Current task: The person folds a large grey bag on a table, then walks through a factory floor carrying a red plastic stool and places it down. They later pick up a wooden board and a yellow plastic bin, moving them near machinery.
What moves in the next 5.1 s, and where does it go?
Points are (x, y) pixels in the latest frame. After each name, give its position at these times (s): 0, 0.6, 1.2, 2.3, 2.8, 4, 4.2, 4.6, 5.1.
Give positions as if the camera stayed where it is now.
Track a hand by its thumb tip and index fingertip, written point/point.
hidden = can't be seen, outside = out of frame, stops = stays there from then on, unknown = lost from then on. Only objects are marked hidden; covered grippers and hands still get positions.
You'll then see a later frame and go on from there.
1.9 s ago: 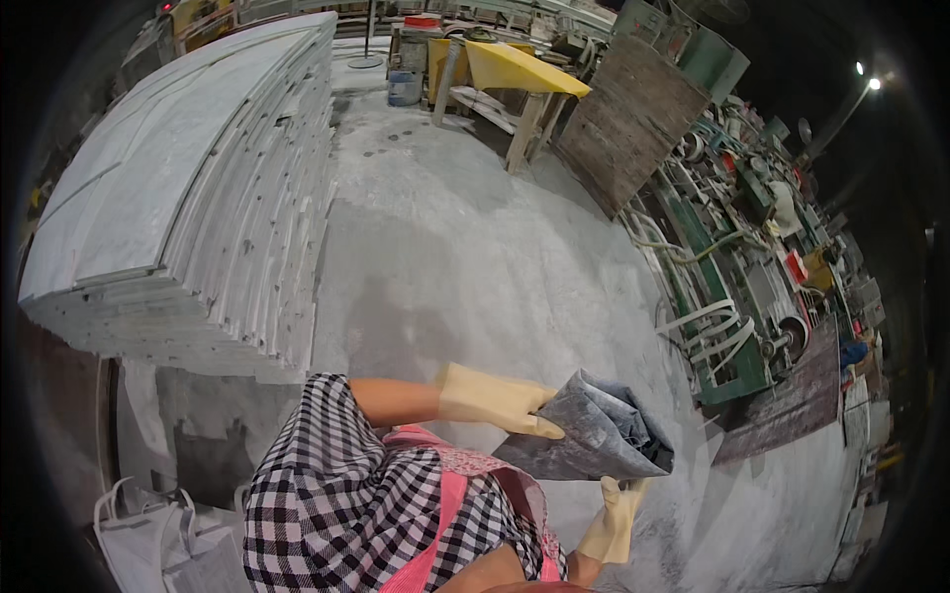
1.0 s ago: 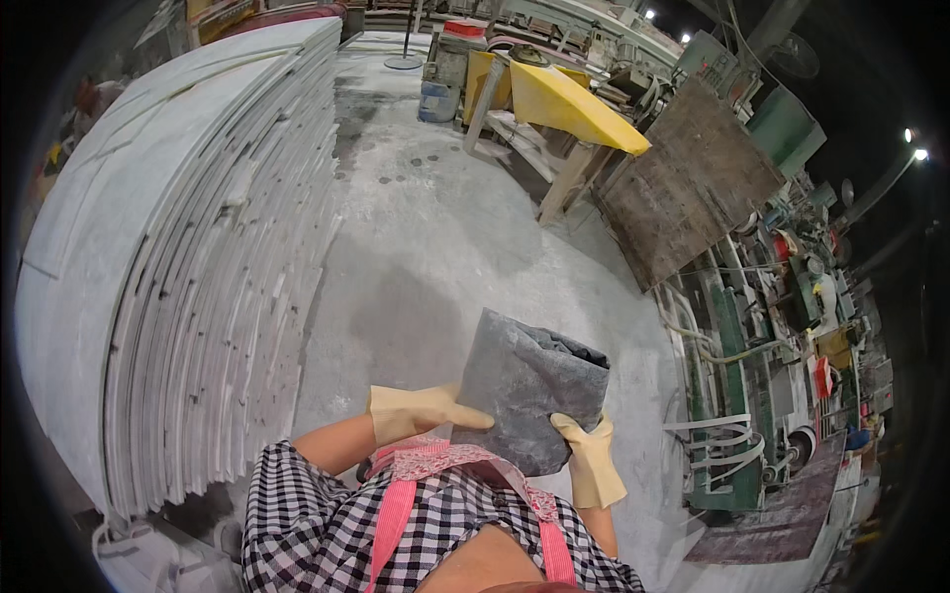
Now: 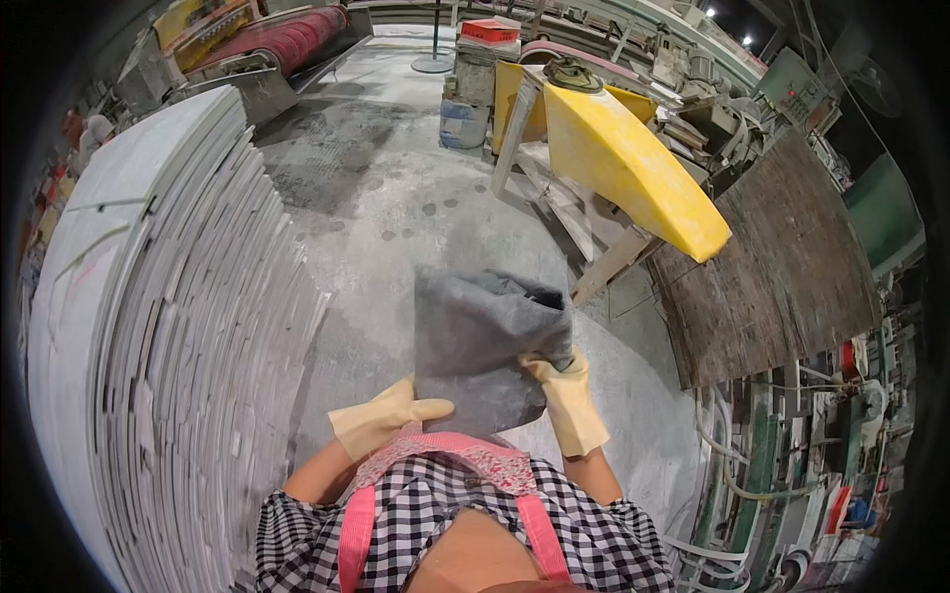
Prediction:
folded grey bag: (487, 348) (487, 144) (434, 70) (411, 31) (444, 37) (461, 51) (459, 52) (459, 46) (459, 37)
left hand: (450, 405)/(448, 375) (462, 178)/(457, 185) (418, 73)/(421, 86) (401, 40)/(392, 48) (436, 37)/(440, 45) (465, 54)/(468, 47) (463, 55)/(465, 49) (488, 21)/(491, 22) (543, 25)/(547, 25)
right hand: (524, 361)/(527, 336) (513, 143)/(519, 143) (458, 64)/(457, 69) (427, 26)/(436, 26) (486, 30)/(489, 37) (502, 62)/(502, 70) (503, 67)/(504, 74) (525, 80)/(522, 86) (599, 85)/(601, 91)

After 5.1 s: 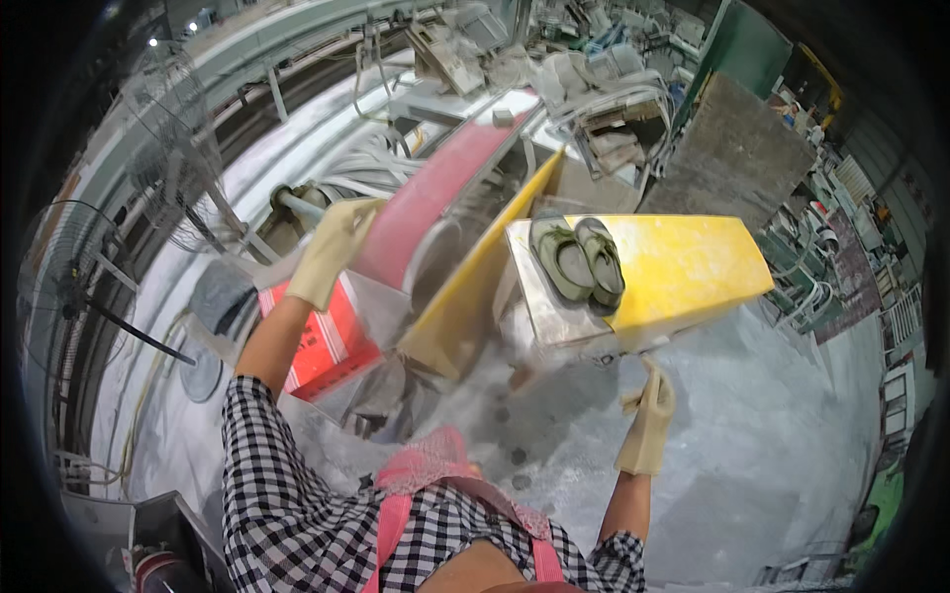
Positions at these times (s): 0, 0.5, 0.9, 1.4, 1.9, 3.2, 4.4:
small grey block: (503, 117) (503, 117) (503, 117) (500, 120) (664, 232) hidden hidden
left hand: (374, 212)/(382, 201) (480, 154)/(480, 148) (491, 140)/(487, 105) (492, 136)/(486, 120) (630, 263)/(651, 224) (597, 430)/(585, 431) (705, 478)/(685, 491)
right hand: (655, 370)/(645, 360) (647, 293)/(653, 284) (639, 303)/(649, 292) (631, 297)/(641, 284) (641, 297)/(650, 288) (691, 539)/(680, 539) (741, 584)/(724, 592)

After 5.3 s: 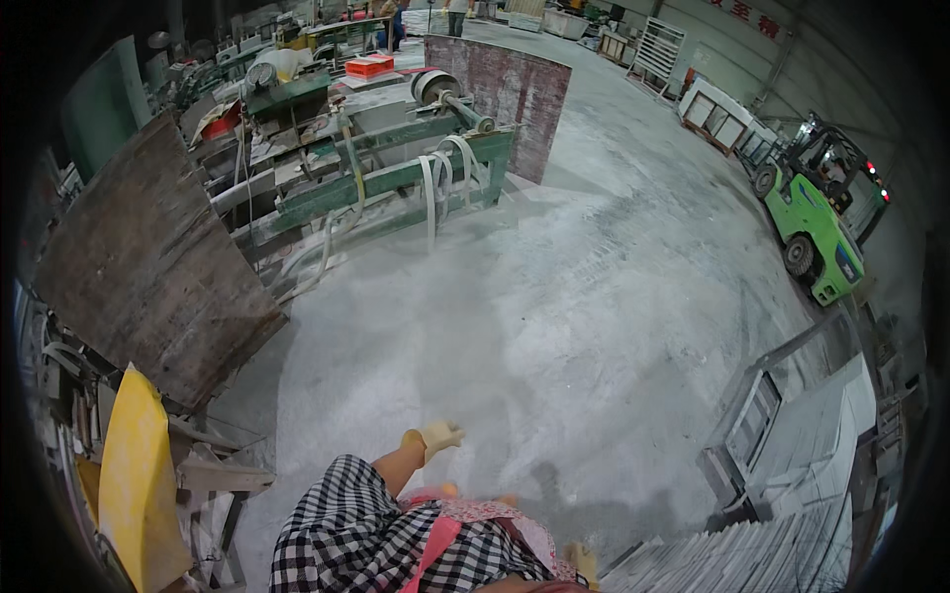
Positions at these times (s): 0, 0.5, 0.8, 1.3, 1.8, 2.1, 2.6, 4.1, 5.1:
left hand: (462, 435)/(459, 435) (449, 383)/(441, 390) (474, 361)/(466, 368) (538, 249)/(533, 261) (546, 224)/(537, 232) (536, 216)/(528, 227) (563, 176)/(558, 184) (538, 123)/(538, 129) (540, 98)/(542, 107)
right hand: (576, 535)/(568, 537) (618, 446)/(620, 445) (633, 344)/(627, 349) (641, 348)/(638, 353) (639, 292)/(637, 296) (648, 248)/(645, 255) (646, 213)/(645, 217) (598, 119)/(597, 124) (506, 106)/(507, 112)

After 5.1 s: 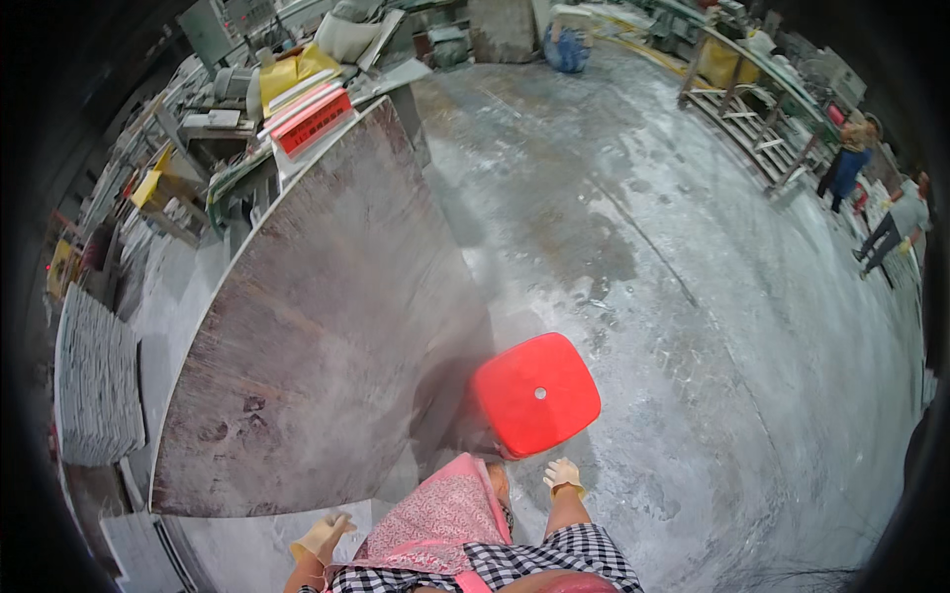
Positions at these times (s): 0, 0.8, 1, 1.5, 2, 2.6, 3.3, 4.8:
red plastic stool: (530, 396) (516, 369) (498, 372) (436, 464) (314, 578) (238, 566) (201, 553) (152, 363)
left hand: (345, 518)/(350, 520) (377, 570)/(380, 570) (379, 585)/(383, 581) outside outside outside outside (131, 416)/(138, 417)
right hand: (564, 454)/(556, 456) (578, 401)/(564, 397) (567, 358)/(557, 356) (468, 412)/(473, 405) (287, 529)/(297, 528) (230, 526)/(240, 530) (211, 515)/(221, 521) (171, 340)/(184, 342)

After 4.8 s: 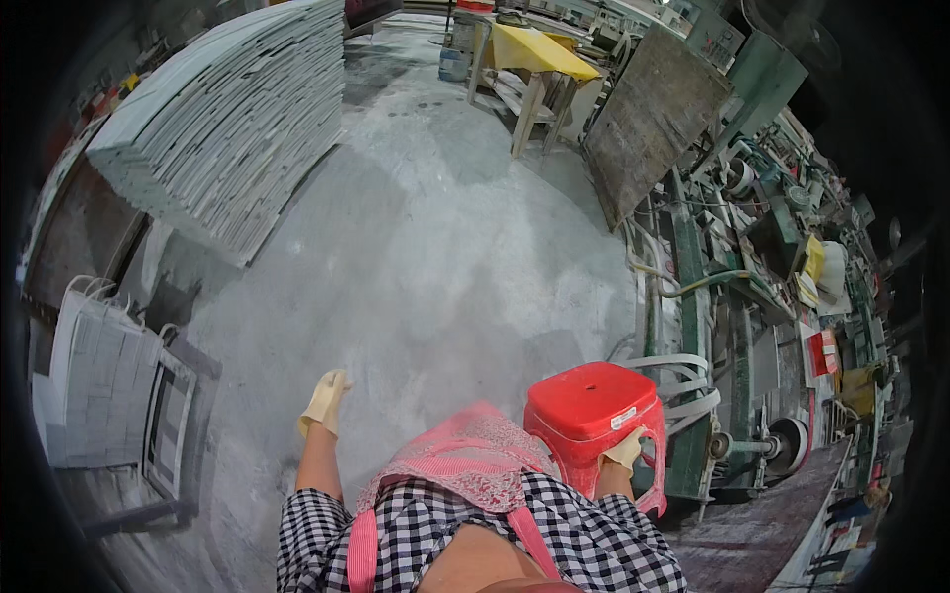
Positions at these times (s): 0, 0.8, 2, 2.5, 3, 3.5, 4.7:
red plastic stool: (594, 427) (501, 146) (441, 39) (425, 32) (421, 43) stops
left hand: (341, 373)/(343, 371) (328, 276)/(330, 284) (358, 110)/(353, 119) (360, 78)/(358, 89) (368, 73)/(364, 85) (375, 67)/(372, 76) (436, 79)/(437, 81)
right hand: (643, 422)/(626, 418) (559, 178)/(551, 192) (476, 59)/(467, 67) (450, 49)/(444, 57) (444, 60)/(439, 67) (445, 69)/(442, 74) (418, 120)/(415, 128)

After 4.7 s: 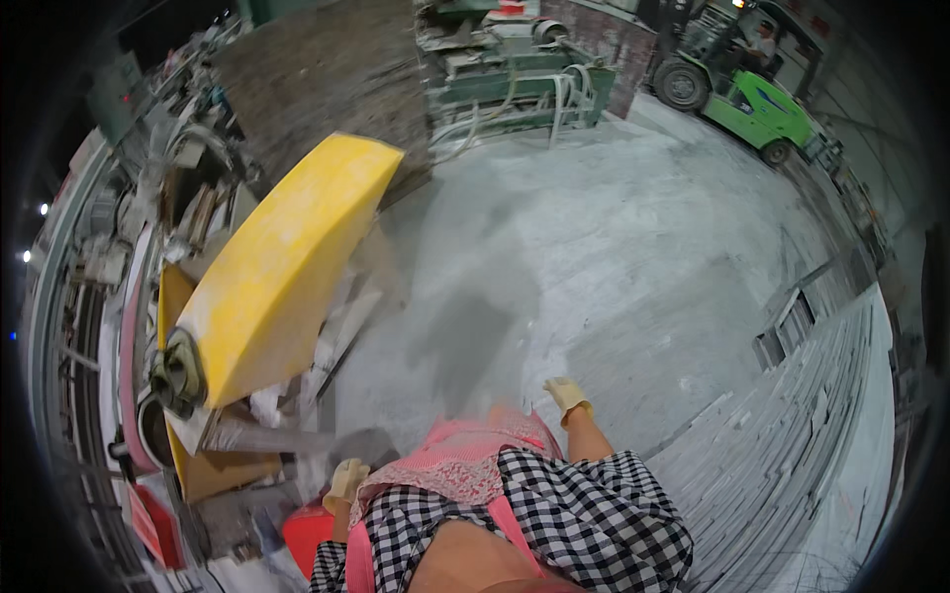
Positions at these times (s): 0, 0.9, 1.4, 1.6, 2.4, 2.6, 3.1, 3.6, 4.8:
left hand: (366, 466)/(363, 466) (368, 363)/(367, 373) (392, 277)/(395, 289) (396, 270)/(396, 282) (415, 197)/(415, 209) (430, 185)/(428, 198) (463, 140)/(462, 150) stops
right hand: (549, 382)/(549, 388) (574, 431)/(581, 427) (582, 360)/(587, 350) (577, 352)/(582, 345) (577, 210)/(577, 214) (585, 220)/(583, 226) (602, 191)/(597, 197) (600, 168)/(600, 173) (608, 174)/(603, 181)

